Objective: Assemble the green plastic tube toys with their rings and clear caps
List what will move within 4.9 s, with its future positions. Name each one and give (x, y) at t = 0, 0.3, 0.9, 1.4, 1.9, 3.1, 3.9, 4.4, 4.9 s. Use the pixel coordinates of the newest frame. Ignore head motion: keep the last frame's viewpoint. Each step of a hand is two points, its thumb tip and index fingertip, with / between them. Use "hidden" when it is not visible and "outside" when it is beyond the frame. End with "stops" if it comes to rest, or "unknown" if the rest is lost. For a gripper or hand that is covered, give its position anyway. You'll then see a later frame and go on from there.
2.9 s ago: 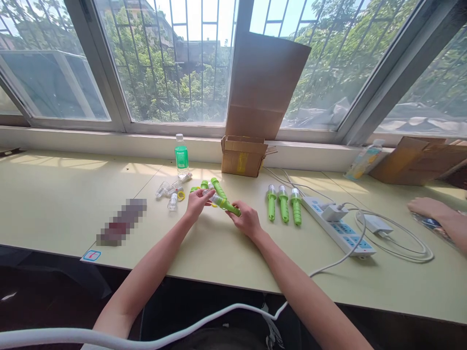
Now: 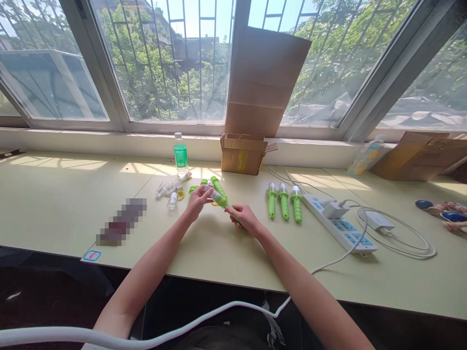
clear plastic cap: (211, 192) (213, 195) (209, 197) (209, 200) (210, 201) (209, 204) (213, 206) (208, 206) (212, 207)
left hand: (214, 191)/(215, 190) (214, 189)/(214, 191) (210, 188)/(208, 198) (206, 188)/(205, 199) (210, 189)/(206, 200) (209, 188)/(201, 205) (215, 193)/(209, 207) (211, 189)/(210, 206) (213, 191)/(206, 209)
right hand: (227, 209)/(227, 216) (229, 209)/(228, 206) (227, 211)/(227, 203) (222, 213)/(225, 218) (226, 213)/(224, 221) (225, 215)/(224, 214) (228, 213)/(227, 208) stops

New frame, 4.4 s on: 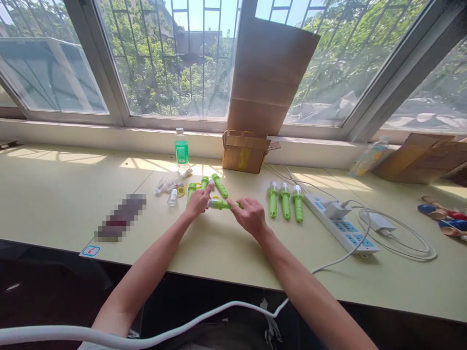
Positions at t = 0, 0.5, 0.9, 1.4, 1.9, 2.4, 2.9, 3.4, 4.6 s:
green ribbed tube with white tip: (223, 204) (225, 206) (226, 211) (227, 205) (225, 206) (225, 209) (225, 208) (242, 189) (264, 197)
clear plastic cap: (209, 203) (212, 204) hidden hidden hidden hidden (212, 202) (236, 176) (266, 185)
left hand: (213, 186)/(211, 204) (214, 189)/(207, 206) (215, 194)/(209, 207) (216, 192)/(209, 204) (213, 189)/(207, 206) (213, 192)/(207, 206) (211, 190)/(208, 196) (209, 188)/(206, 181) (217, 201)/(214, 196)
right hand: (233, 208)/(227, 202) (228, 212)/(227, 206) (227, 215)/(227, 220) (229, 210)/(226, 203) (227, 212)/(226, 204) (226, 214)/(224, 210) (228, 216)/(223, 204) (246, 203)/(244, 188) (250, 203)/(255, 196)

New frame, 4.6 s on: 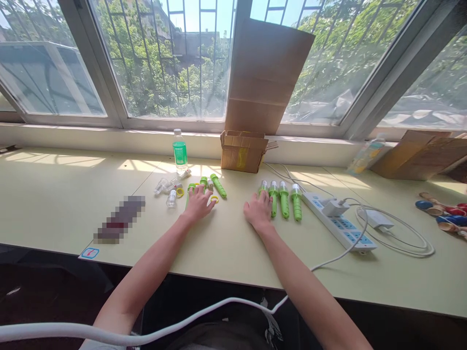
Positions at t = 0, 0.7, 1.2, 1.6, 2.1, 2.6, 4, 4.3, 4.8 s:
green ribbed tube: (218, 186) (218, 186) (218, 186) (220, 186) (229, 196) (227, 198) stops
yellow plastic ring: (215, 199) hidden hidden hidden hidden (209, 186) (209, 195) (208, 195) (213, 191)
left hand: (216, 201)/(213, 196) (214, 205)/(214, 207) (215, 205)/(215, 205) (215, 205)/(215, 205) (215, 204)/(216, 201) (211, 191)/(209, 184) (210, 190)/(211, 191) (211, 188)/(211, 193) (218, 194)/(218, 190)
right hand: (249, 203)/(254, 196) (234, 205)/(235, 196) (224, 209)/(221, 197) (222, 206)/(222, 199) (230, 204)/(232, 200) (235, 208)/(234, 203) (234, 210)/(228, 203) (234, 210)/(226, 201) (235, 208)/(227, 199)

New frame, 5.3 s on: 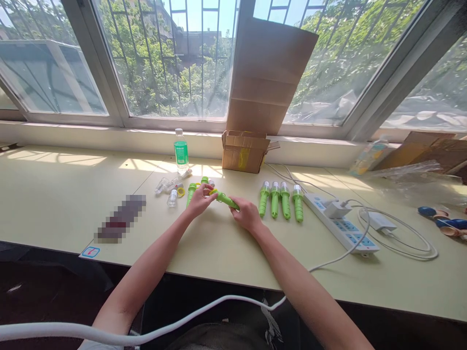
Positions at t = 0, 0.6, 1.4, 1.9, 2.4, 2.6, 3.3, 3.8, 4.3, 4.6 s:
right hand: (233, 209)/(227, 199) (232, 208)/(227, 199) (230, 207)/(226, 201) (229, 208)/(227, 201) (228, 207)/(232, 203) (229, 207)/(231, 204) (229, 206)/(228, 204) (230, 204)/(230, 206) (232, 202)/(232, 208) (232, 202)/(232, 210)

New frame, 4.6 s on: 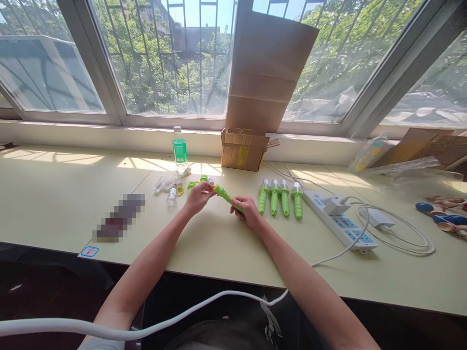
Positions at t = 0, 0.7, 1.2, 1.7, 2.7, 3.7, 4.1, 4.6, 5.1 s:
left hand: (219, 192)/(213, 192) (223, 197)/(215, 191) (225, 199)/(216, 192) (224, 202)/(218, 190) (221, 201)/(216, 192) stops

